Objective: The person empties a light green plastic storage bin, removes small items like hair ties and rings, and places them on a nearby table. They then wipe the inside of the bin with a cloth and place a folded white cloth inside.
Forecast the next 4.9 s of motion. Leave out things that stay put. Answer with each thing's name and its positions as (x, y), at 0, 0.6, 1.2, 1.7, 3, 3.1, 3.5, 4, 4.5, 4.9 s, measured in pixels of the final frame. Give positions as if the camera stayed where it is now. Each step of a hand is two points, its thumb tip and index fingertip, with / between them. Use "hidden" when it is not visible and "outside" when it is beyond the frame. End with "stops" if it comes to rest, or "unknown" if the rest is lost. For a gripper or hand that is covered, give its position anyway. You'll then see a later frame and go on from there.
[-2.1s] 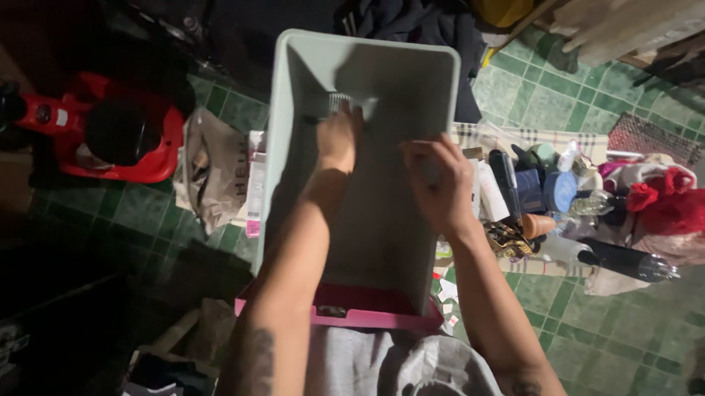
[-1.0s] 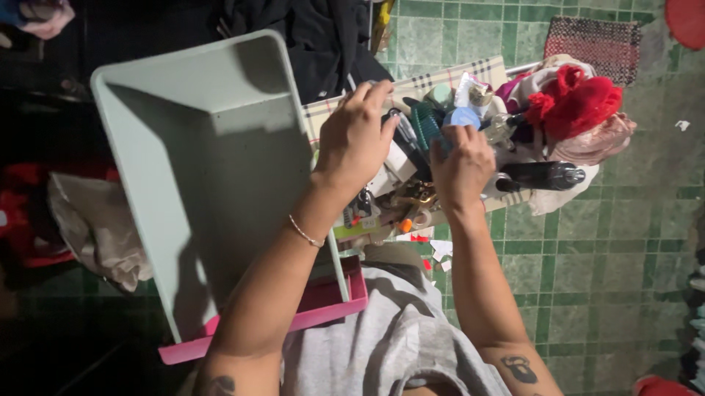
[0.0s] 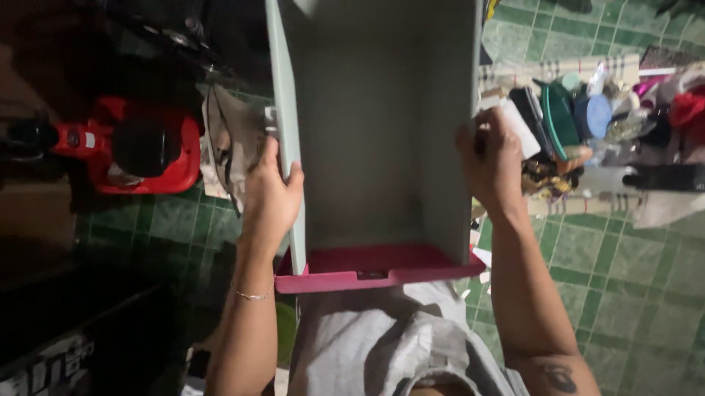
light green plastic bin with pink front: (374, 132) (403, 150) (490, 187) (470, 149) (433, 207) (415, 218) (407, 235) (409, 241) (416, 244) (419, 243)
left hand: (295, 158)/(283, 137) (308, 178)/(297, 200) (350, 205)/(340, 211) (360, 256)/(297, 254) (323, 248)/(321, 227) (319, 255)/(321, 249) (326, 279)/(314, 288) (328, 282)/(315, 291) (331, 280)/(322, 287) (334, 278)/(321, 287)
right hand: (464, 127)/(475, 129) (494, 153)/(507, 157) (565, 204)/(572, 201) (575, 186)/(587, 196) (538, 208)/(558, 207) (525, 208)/(538, 193) (429, 256)/(448, 248) (369, 322)/(364, 319) stops

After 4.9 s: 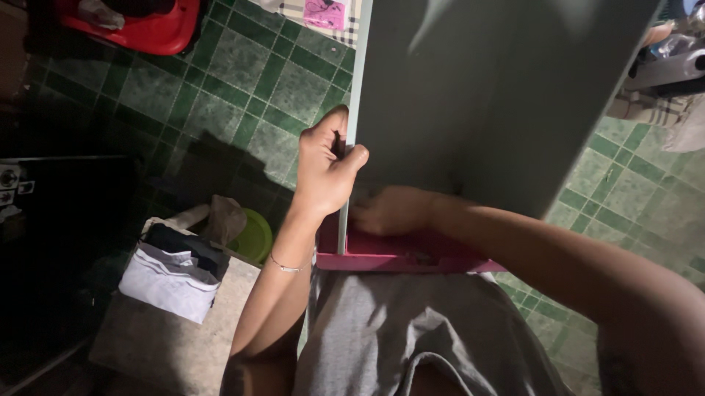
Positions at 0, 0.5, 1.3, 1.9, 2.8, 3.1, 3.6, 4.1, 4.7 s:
light green plastic bin with pink front: (476, 110) (470, 113) (482, 102) (471, 41) outside outside outside outside outside
small gold rings: hidden (373, 200) hidden hidden hidden (664, 14) (693, 4) outside outside
left hand: (359, 146)/(343, 149) (360, 143)/(353, 143) (356, 130)/(350, 126) (340, 64)/(339, 37) outside outside outside outside outside
right hand: (375, 225)/(368, 218) (375, 209)/(370, 199) (513, 100)/(498, 110) outside/(704, 136) (678, 24)/(670, 39) outside outside outside outside

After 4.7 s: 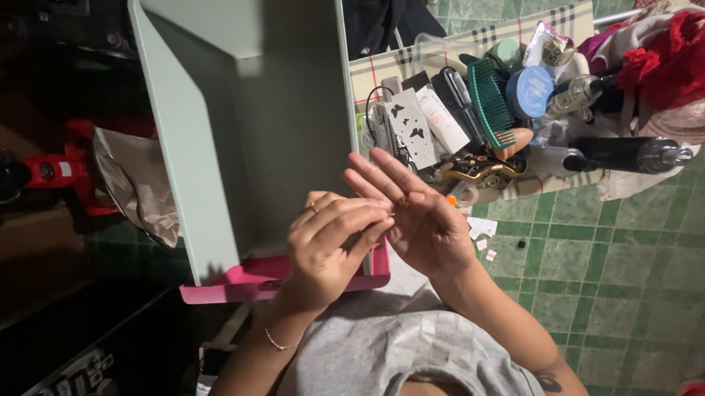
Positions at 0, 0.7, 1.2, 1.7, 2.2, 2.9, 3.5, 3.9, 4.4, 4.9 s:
small gold rings: (391, 213) (386, 225) (384, 226) (378, 219) (372, 218) (374, 221) (383, 227) (383, 222) (424, 198) (499, 202)
left hand: (390, 222)/(383, 211) (373, 236)/(376, 199) (380, 243)/(381, 217) (374, 230)/(371, 217) (371, 229)/(363, 217) (378, 233)/(371, 218) (378, 241)/(377, 224) (380, 234)/(374, 223) (427, 206)/(427, 195) (496, 239)/(494, 203)
right hand: (417, 195)/(374, 151) (401, 223)/(359, 149) (398, 219)/(350, 154) (456, 164)/(353, 152) (451, 167)/(351, 158) (446, 168)/(342, 166) (461, 175)/(361, 153) (458, 177)/(360, 157) (430, 205)/(422, 186) (519, 209)/(519, 201)

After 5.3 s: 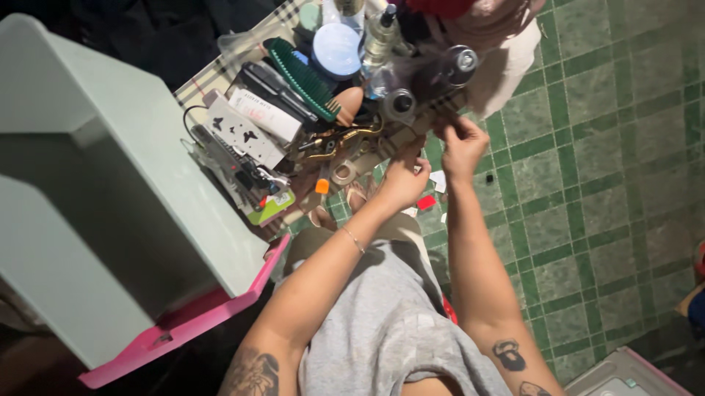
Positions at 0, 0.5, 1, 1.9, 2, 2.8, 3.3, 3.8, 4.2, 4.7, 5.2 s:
light green plastic bin with pink front: (127, 209) (127, 209) (127, 209) (127, 209) (127, 209) (88, 193) (75, 233) (80, 277) (134, 303) (328, 271) (388, 265)
left hand: (426, 165)/(422, 137) (424, 157)/(420, 120) (423, 158)/(422, 114) (413, 182)/(407, 152) (365, 209)/(362, 182) (51, 279)/(13, 278) (19, 326)/(4, 335) outside outside (230, 373)/(225, 395) (251, 354)/(242, 375)
right hand: (446, 120)/(443, 113) (441, 119)/(440, 105) (433, 116)/(436, 107) (453, 130)/(452, 120) (392, 141)/(388, 130) (149, 183)/(154, 170) (171, 216)/(169, 206) (213, 250)/(192, 232) (299, 236)/(304, 224) (283, 242)/(260, 233) (271, 201)/(249, 182)

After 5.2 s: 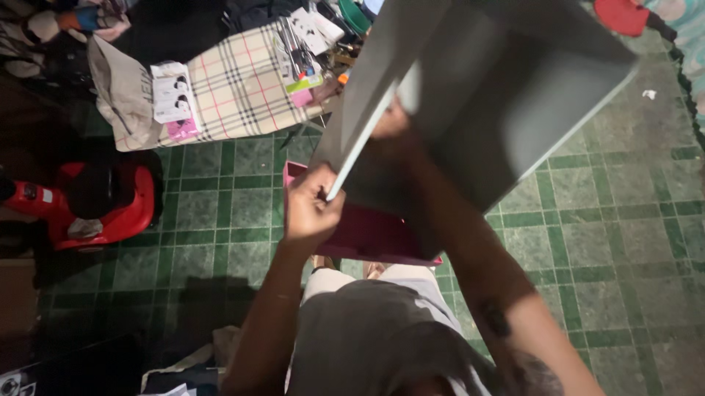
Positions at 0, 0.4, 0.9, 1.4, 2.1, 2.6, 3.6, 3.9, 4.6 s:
light green plastic bin with pink front: (463, 121) (452, 126) (432, 127) (375, 125) (291, 119) (278, 114) (232, 58) (243, 39) (275, 27)
small white wiping cloth: hidden hidden hidden (318, 100) (282, 161) (277, 155) outside (206, 96) (224, 98)
left hand: (338, 187)/(331, 194) (342, 192)/(331, 197) (325, 183)/(317, 187) (275, 209)/(270, 217) (221, 225)/(216, 237) (213, 223)/(210, 233) (146, 173)/(141, 185) (142, 161)/(134, 174) (124, 112)/(109, 121)
right hand: (361, 120)/(355, 94) (356, 136)/(353, 109) (340, 142)/(339, 112) (297, 79)/(314, 28) (237, 85)/(282, 38) (232, 81)/(276, 38) (185, 6)/outside (183, 66)/(227, 12) (178, 57)/(169, 24)

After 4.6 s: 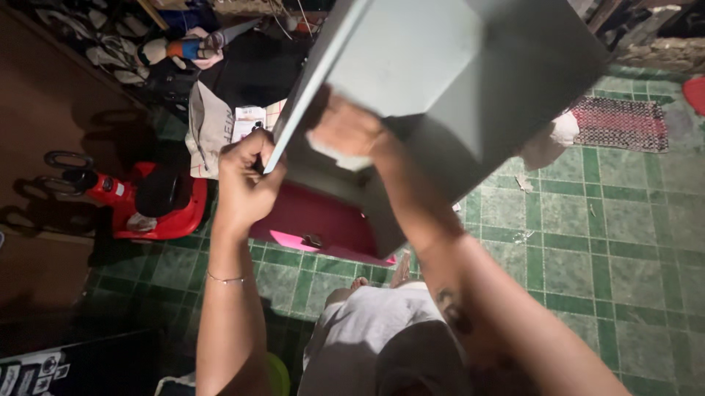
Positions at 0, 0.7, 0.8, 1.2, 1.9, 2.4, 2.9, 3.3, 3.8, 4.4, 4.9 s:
light green plastic bin with pink front: (424, 116) (458, 123) (457, 121) (435, 116) (462, 133) (559, 139) outside outside outside outside outside
small white wiping cloth: (344, 155) (336, 140) (336, 139) (332, 131) (354, 146) (462, 147) hidden hidden hidden hidden hidden
left hand: (279, 162)/(268, 169) (310, 139)/(298, 138) (312, 138)/(301, 136) (309, 124)/(297, 113) (339, 125)/(328, 110) (390, 165)/(382, 170) (487, 162)/(484, 149) (512, 153)/(517, 143) (687, 340)/(694, 336) outside outside/(704, 395)
right hand: (318, 116)/(321, 90) (341, 169)/(339, 164) (348, 171)/(351, 167) (342, 128)/(319, 133) (375, 169)/(355, 156) (563, 225)/(586, 226) (645, 193)/(643, 189) (667, 181)/(667, 177) (703, 213)/outside (591, 291)/(592, 285) (579, 292)/(579, 285)

